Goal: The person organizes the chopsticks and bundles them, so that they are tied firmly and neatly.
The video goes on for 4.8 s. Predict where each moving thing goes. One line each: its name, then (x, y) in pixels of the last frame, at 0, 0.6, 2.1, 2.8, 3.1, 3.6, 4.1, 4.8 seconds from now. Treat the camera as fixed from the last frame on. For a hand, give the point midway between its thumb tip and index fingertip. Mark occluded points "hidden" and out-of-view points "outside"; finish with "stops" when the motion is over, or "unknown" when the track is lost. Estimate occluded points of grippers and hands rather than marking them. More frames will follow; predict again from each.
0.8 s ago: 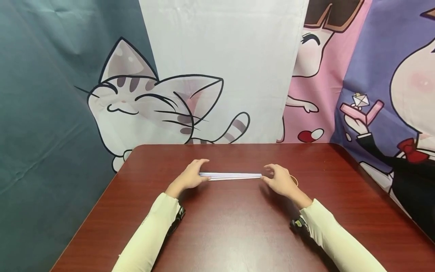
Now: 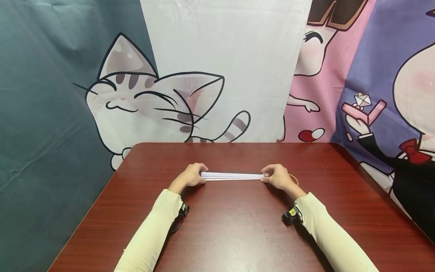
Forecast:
bundle of pale lilac chopsticks: (233, 177) (234, 179) (234, 182) (234, 180) (233, 172) (239, 164) (243, 159) (248, 161)
left hand: (205, 177) (205, 181) (201, 189) (200, 187) (204, 176) (209, 170) (212, 162) (222, 166)
right hand: (261, 177) (261, 179) (261, 183) (261, 181) (262, 178) (262, 169) (263, 160) (271, 161)

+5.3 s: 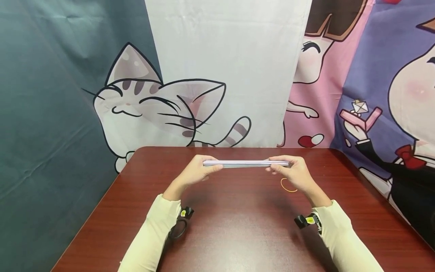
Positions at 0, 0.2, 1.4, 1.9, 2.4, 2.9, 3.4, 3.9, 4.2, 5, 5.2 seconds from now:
bundle of pale lilac chopsticks: (246, 163) (246, 163) (238, 151) (242, 142) (244, 132) (246, 131) (246, 131) (244, 129) stops
yellow rubber band: (290, 185) (290, 185) (290, 185) (290, 185) (290, 185) (290, 185) (290, 185) (290, 185) (290, 185) (289, 172) (299, 160)
left hand: (221, 168) (220, 168) (217, 147) (221, 137) (224, 128) (231, 127) (232, 129) (229, 129) (227, 128) stops
right hand: (270, 164) (269, 164) (264, 152) (270, 144) (276, 135) (277, 132) (277, 133) (292, 131) (293, 162) (293, 167) (302, 153)

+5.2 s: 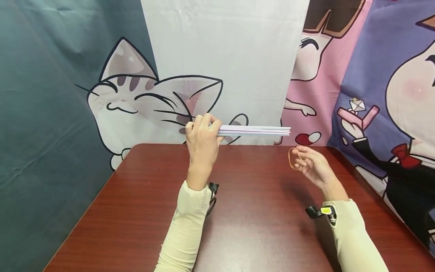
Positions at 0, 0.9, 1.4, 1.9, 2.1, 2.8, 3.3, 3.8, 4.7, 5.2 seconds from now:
bundle of pale lilac chopsticks: (239, 131) (241, 134) (243, 136) (245, 138) (244, 138) (244, 139) (241, 136) (241, 134) (240, 135) (241, 138)
yellow rubber band: (295, 159) (274, 138) (275, 134) (281, 132) (283, 134) (284, 140) (282, 141) (286, 139) stops
left hand: (222, 129) (226, 133) (226, 136) (228, 137) (227, 137) (225, 138) (221, 134) (220, 126) (219, 132) (221, 133)
right hand: (299, 152) (271, 136) (269, 132) (278, 130) (279, 132) (282, 136) (284, 136) (290, 130) (292, 126) (282, 128)

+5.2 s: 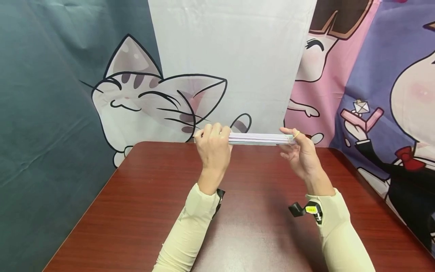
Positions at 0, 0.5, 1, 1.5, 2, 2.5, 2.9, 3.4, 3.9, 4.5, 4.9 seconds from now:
bundle of pale lilac chopsticks: (247, 138) (246, 139) (250, 139) (253, 137) (252, 132) (246, 128) (249, 133) (254, 141) (254, 138) (257, 145) (257, 146)
yellow rubber band: (293, 138) (282, 135) (278, 134) (286, 145) (290, 145) (297, 138) (298, 136) (297, 141) (293, 138) (285, 146) (280, 147)
left hand: (226, 133) (226, 135) (226, 137) (227, 133) (221, 126) (214, 122) (217, 126) (226, 131) (225, 132) (231, 136) (231, 137)
right hand: (288, 129) (274, 132) (272, 133) (278, 147) (286, 150) (301, 136) (303, 125) (297, 138) (296, 142) (281, 150) (280, 151)

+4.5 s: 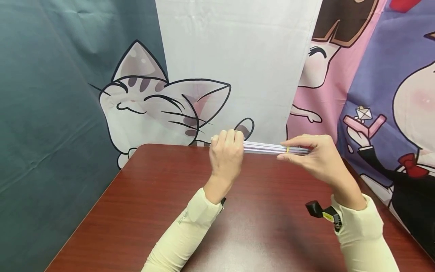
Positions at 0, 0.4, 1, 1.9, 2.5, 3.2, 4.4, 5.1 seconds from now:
bundle of pale lilac chopsticks: (260, 148) (260, 149) (258, 150) (257, 148) (261, 142) (258, 148) (257, 162) (249, 162)
yellow rubber band: (287, 150) (283, 150) (277, 151) (265, 148) (269, 142) (266, 148) (262, 163) (253, 162)
left hand: (235, 139) (235, 140) (237, 142) (232, 141) (238, 137) (238, 146) (235, 162) (225, 164)
right hand: (284, 153) (283, 154) (278, 154) (280, 144) (288, 138) (280, 144) (278, 167) (271, 163)

